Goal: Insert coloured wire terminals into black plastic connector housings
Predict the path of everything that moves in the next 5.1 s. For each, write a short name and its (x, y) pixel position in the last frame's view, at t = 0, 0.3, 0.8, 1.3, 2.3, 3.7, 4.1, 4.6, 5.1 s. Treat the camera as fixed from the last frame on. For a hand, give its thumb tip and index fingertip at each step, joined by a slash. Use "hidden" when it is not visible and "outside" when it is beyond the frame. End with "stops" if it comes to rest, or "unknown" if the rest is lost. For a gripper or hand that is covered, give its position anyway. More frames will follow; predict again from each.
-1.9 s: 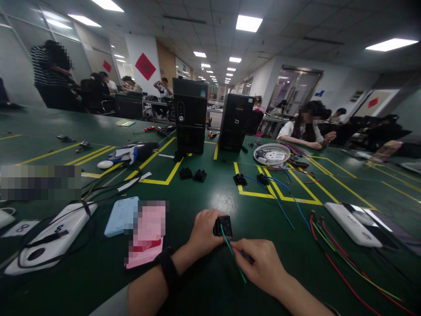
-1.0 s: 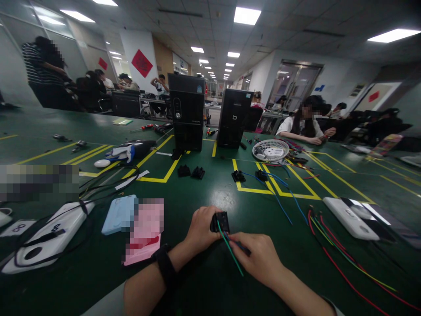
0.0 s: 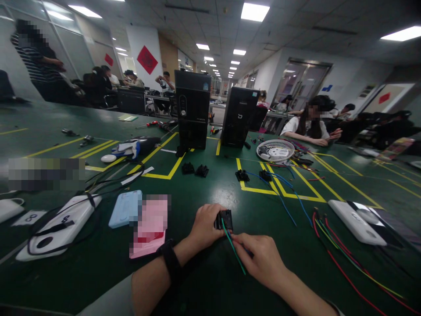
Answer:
right hand: (237, 243)/(232, 243) (236, 244)/(230, 242) (237, 245)/(231, 244) (236, 243)/(230, 241) (238, 242)/(232, 240) (236, 246)/(229, 243) (244, 234)/(236, 233) (236, 246)/(230, 242) (240, 238)/(236, 235)

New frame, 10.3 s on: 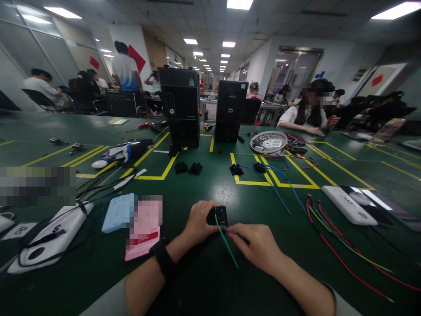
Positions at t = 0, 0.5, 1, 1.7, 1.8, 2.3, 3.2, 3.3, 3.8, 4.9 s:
right hand: (232, 235)/(227, 234) (236, 233)/(232, 233) (236, 233)/(232, 233) (238, 231)/(234, 230) (238, 231)/(234, 230) (237, 228)/(233, 227) (233, 234)/(229, 234) (234, 233)/(229, 232) (233, 234)/(229, 234) (233, 236)/(230, 237)

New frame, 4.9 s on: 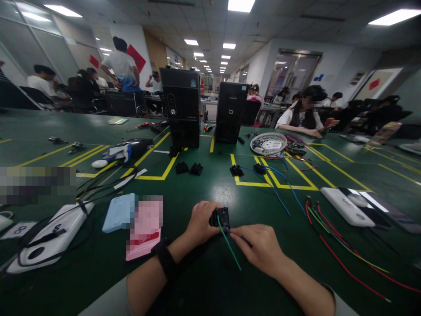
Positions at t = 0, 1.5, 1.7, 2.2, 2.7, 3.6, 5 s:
blue wire with terminal: (232, 232) (229, 236) (229, 233) (229, 236) (229, 236) (228, 236) (227, 240)
right hand: (234, 236)/(231, 237) (230, 239)/(235, 251) (231, 237)/(236, 251) (231, 239)/(236, 253) (231, 240)/(236, 251) (232, 241)/(236, 249) (231, 246)/(235, 252)

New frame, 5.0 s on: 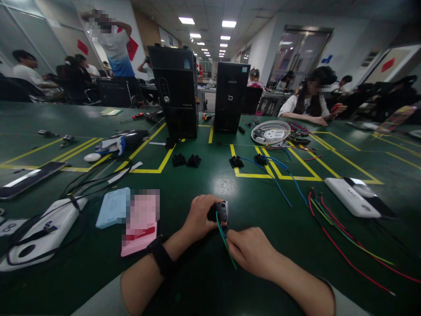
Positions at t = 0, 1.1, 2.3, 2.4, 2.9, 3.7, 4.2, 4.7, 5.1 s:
blue wire with terminal: (225, 233) (226, 231) (231, 220) (229, 225) (232, 220) (230, 221) (229, 224) (227, 228) (227, 228)
right hand: (229, 240)/(234, 245) (232, 234)/(236, 239) (238, 225)/(239, 228) (235, 230)/(235, 232) (238, 226)/(238, 228) (237, 226)/(234, 225) (233, 232)/(233, 234) (232, 233)/(235, 238) (233, 235)/(236, 239)

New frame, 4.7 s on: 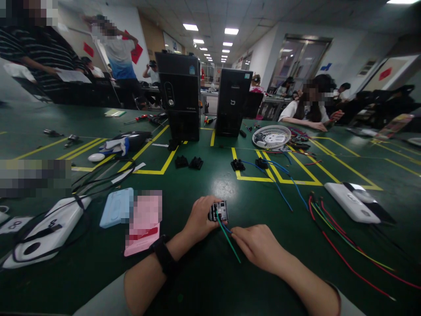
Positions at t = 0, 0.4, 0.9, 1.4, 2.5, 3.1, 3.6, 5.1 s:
blue wire with terminal: (229, 230) (230, 231) (239, 218) (247, 201) (253, 165) (244, 161) stops
right hand: (235, 236)/(237, 241) (236, 237)/(238, 242) (245, 228)/(238, 224) (253, 208)/(246, 202) (257, 166)/(255, 168) (246, 163)/(244, 163) (244, 164)/(243, 164) (239, 176)/(238, 173)

